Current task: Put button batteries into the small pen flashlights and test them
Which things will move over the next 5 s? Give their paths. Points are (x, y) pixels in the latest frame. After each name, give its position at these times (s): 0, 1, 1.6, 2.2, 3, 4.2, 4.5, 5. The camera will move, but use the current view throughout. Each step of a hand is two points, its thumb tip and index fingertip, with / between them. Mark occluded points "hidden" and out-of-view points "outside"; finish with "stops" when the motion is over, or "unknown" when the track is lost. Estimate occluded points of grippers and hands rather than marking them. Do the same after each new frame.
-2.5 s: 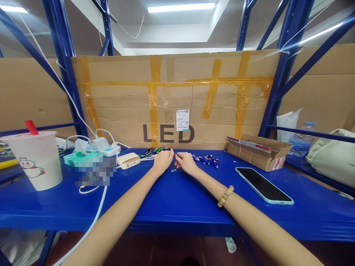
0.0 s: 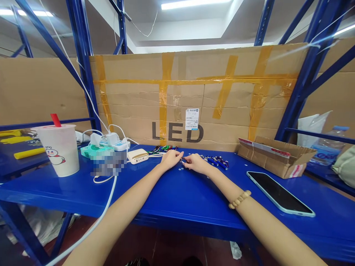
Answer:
dark pen flashlight: (184, 160) (185, 157) (185, 157) (186, 155) (187, 151) (185, 151) (185, 152) (185, 155)
left hand: (184, 152)/(179, 162) (186, 150)/(183, 160) (186, 150)/(185, 159) (186, 150)/(182, 160) (184, 146)/(186, 152) (184, 148)/(185, 149) (183, 152)/(186, 151) (185, 153)/(187, 153)
right hand: (184, 164)/(188, 168) (186, 161)/(185, 165) (185, 161)/(184, 162) (185, 159)/(182, 162) (187, 152)/(184, 156) (187, 149)/(184, 150) stops

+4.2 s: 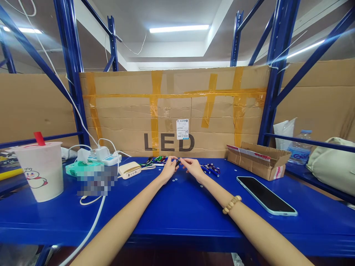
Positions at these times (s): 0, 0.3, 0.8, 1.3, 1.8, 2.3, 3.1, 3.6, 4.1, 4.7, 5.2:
dark pen flashlight: (178, 161) (178, 163) (177, 165) (178, 167) (178, 169) (182, 172) hidden hidden hidden hidden hidden
left hand: (177, 159)/(178, 160) (176, 162)/(179, 161) (178, 163)/(180, 164) (181, 168)/(181, 165) (182, 171)/(182, 166) (183, 174)/(183, 168) (165, 168)/(162, 163) (160, 169)/(160, 163) (161, 165)/(160, 163) (175, 160)/(176, 165) (173, 152)/(172, 163)
right hand: (180, 159)/(177, 161) (179, 159)/(177, 162) (180, 158)/(178, 160) (186, 164)/(187, 166) (187, 165)/(187, 166) (189, 168)/(187, 168) (189, 172)/(185, 172) (185, 169)/(185, 169) (189, 166)/(189, 167) (179, 170)/(176, 166) (175, 168)/(173, 169)

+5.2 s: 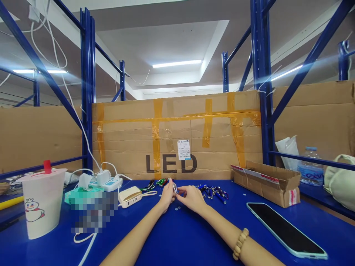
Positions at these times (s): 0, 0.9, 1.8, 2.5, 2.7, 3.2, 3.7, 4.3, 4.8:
left hand: (174, 176)/(174, 188) (179, 181)/(179, 188) (177, 182)/(178, 195) (179, 183)/(178, 197) (177, 181)/(178, 193) (181, 183)/(180, 194) unknown
right hand: (178, 194)/(175, 195) (182, 188)/(179, 188) (181, 193)/(181, 196) (180, 192)/(182, 197) (182, 188)/(182, 193) (183, 185)/(182, 186) (200, 189)/(200, 192) (188, 182)/(187, 183) (181, 184)/(180, 186)

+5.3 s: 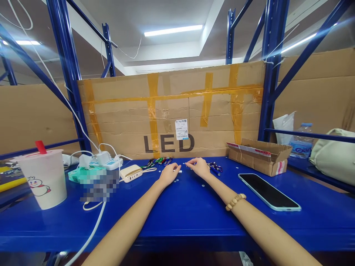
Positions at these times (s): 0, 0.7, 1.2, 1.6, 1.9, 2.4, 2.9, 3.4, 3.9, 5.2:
silver pen flashlight: (179, 171) (182, 173) (185, 173) (188, 173) hidden hidden hidden hidden hidden hidden
left hand: (181, 165)/(178, 172) (182, 169)/(182, 170) (179, 170)/(180, 169) (180, 167)/(183, 166) (163, 165)/(163, 162) (172, 168)/(171, 166) (165, 167)/(167, 168) (174, 163)/(176, 162) (179, 167)/(179, 170) (175, 155)/(178, 164)
right hand: (187, 163)/(187, 165) (188, 164)/(189, 166) (190, 165)/(187, 165) (187, 162)/(186, 163) (189, 173)/(186, 173) (191, 168)/(188, 168) (191, 169)/(188, 169) (180, 171)/(179, 163) (184, 165)/(183, 165) (184, 154)/(182, 159)

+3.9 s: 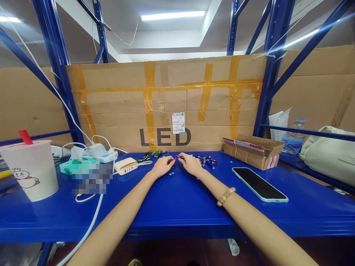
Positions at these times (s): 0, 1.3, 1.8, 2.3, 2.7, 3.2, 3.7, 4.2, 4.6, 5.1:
left hand: (175, 160)/(175, 163) (171, 148)/(174, 158) (177, 162)/(181, 150) (166, 160)/(169, 157) (170, 160)/(175, 161) (173, 154)/(172, 160) (172, 153)/(172, 160) (166, 150)/(169, 151) (169, 151)/(172, 151) (176, 156)/(177, 157)
right hand: (180, 158)/(178, 158) (180, 148)/(178, 152) (177, 152)/(175, 159) (175, 158)/(173, 158) (175, 158)/(173, 157) (173, 161)/(170, 161) (174, 161)/(171, 162) (171, 162)/(170, 162) (174, 156)/(173, 157) (176, 156)/(176, 154)

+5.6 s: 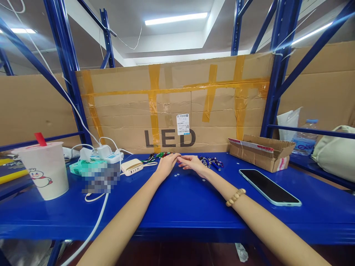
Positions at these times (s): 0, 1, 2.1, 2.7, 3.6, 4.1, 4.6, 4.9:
left hand: (178, 158)/(181, 156) (173, 152)/(173, 164) (176, 150)/(175, 160) (180, 152)/(174, 159) (178, 150)/(175, 158) (180, 153)/(176, 161) stops
right hand: (177, 158)/(176, 159) (178, 164)/(174, 162) (176, 167)/(172, 162) (177, 164)/(174, 164) (179, 163)/(177, 162) (177, 162)/(173, 163) (179, 161)/(175, 163) (181, 160)/(176, 161)

